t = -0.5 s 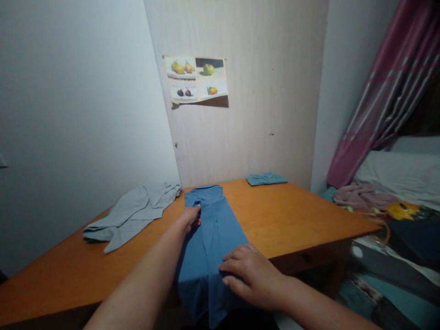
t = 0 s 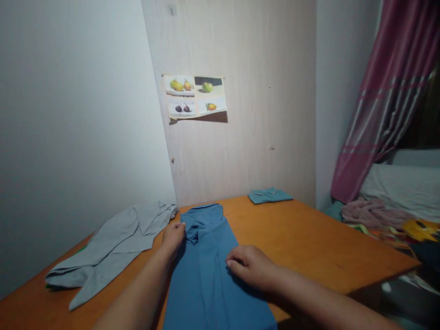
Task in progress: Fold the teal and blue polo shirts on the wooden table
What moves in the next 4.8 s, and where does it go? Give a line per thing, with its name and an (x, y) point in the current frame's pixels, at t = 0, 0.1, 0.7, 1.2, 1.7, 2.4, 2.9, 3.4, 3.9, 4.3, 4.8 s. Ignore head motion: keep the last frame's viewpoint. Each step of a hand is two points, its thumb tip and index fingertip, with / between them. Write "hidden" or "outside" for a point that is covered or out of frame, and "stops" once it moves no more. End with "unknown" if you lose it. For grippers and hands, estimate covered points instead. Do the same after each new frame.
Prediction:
blue polo shirt: (210, 270) (210, 265) (213, 243) (213, 238) (215, 232) (211, 235) (209, 241) (210, 245) (208, 249) stops
right hand: (230, 264)/(226, 268) (228, 252)/(225, 254) (225, 238)/(224, 237) stops

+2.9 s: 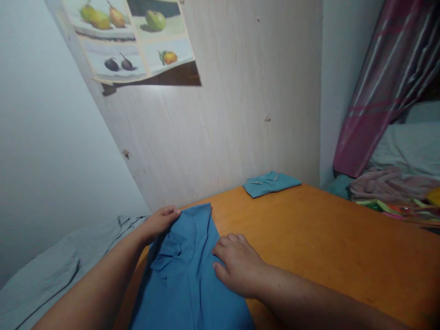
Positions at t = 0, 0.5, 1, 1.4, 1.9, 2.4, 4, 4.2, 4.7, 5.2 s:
blue polo shirt: (189, 277) (190, 288) (186, 300) (187, 302) (187, 302) (188, 296) (201, 268) (198, 267) stops
left hand: (184, 214)/(178, 221) (178, 228)/(168, 240) (154, 255)/(143, 262) (159, 274)/(145, 285) (154, 273)/(152, 274) unknown

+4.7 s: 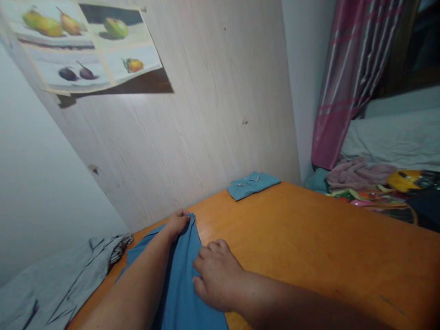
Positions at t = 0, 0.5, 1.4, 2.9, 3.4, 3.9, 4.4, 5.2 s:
blue polo shirt: (180, 280) (179, 283) (181, 277) outside outside outside (167, 326) (167, 326)
left hand: (192, 217)/(190, 217) (183, 211)/(185, 208) (186, 212)/(184, 214) (130, 275)/(125, 282) (124, 267)/(118, 285) (132, 271)/(126, 281) (131, 278)/(132, 271) (126, 260)/(135, 249)

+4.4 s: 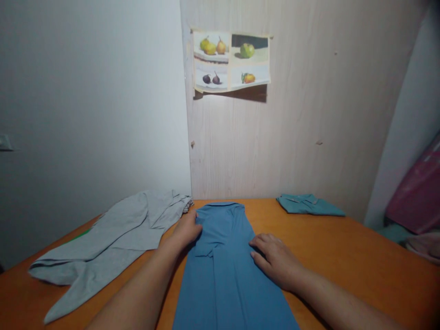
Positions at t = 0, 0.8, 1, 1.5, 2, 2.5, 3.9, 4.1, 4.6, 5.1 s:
blue polo shirt: (225, 270) (227, 269) (226, 269) (227, 271) (227, 271) (227, 271) outside outside outside outside
left hand: (198, 226)/(199, 221) (201, 212)/(204, 208) (221, 229)/(216, 218) (228, 238)/(220, 224) (228, 239)/(221, 224) (228, 239)/(221, 224) outside outside outside outside
right hand: (252, 254)/(249, 247) (253, 253)/(249, 246) (253, 253)/(249, 246) (252, 253)/(249, 246) (250, 254)/(247, 245) (243, 281)/(237, 248) outside outside unknown

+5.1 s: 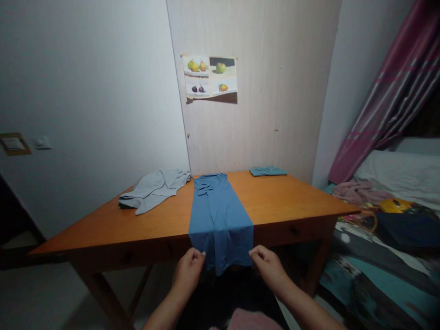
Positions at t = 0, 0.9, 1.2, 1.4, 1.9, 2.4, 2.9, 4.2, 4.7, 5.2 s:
blue polo shirt: (219, 222) (218, 220) (218, 218) (217, 216) (219, 218) (219, 218) (219, 221) (217, 202) (216, 208) (216, 208)
left hand: (205, 250)/(202, 261) (215, 232)/(212, 244) (216, 231)/(215, 232) (217, 232)/(219, 228) (213, 230)/(215, 229) (207, 241)/(206, 242) (206, 256)/(203, 253) (197, 206)/(210, 208) (178, 207)/(180, 212) (197, 218)/(196, 214)
right hand: (249, 250)/(253, 261) (247, 230)/(242, 216) (248, 230)/(240, 219) (245, 230)/(242, 226) (250, 226)/(249, 226) (254, 235)/(258, 242) (243, 255)/(243, 249) (241, 200)/(237, 202) (247, 201)/(247, 203) (250, 202)/(247, 204)

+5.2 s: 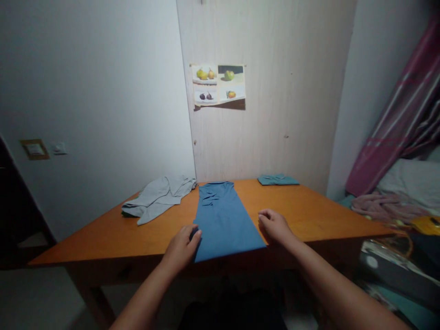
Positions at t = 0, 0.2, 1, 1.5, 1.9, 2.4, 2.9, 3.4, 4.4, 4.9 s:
blue polo shirt: (223, 223) (222, 224) (221, 222) (221, 223) (222, 222) (222, 222) (222, 222) (222, 222) (219, 214) (220, 201)
left hand: (201, 233)/(200, 227) (201, 223)/(200, 217) (211, 227)/(208, 223) (213, 224)/(207, 221) (214, 221)/(211, 219) (215, 214)/(217, 211) (226, 233)/(227, 219) (222, 238)/(223, 220) (196, 238)/(203, 234) (201, 191)/(205, 192)
right hand: (259, 216)/(257, 217) (250, 217)/(249, 218) (244, 220)/(247, 222) (246, 218)/(249, 221) (248, 216)/(251, 220) (248, 210)/(245, 209) (233, 229)/(232, 218) (236, 235)/(234, 219) (255, 230)/(248, 232) (235, 182)/(237, 186)

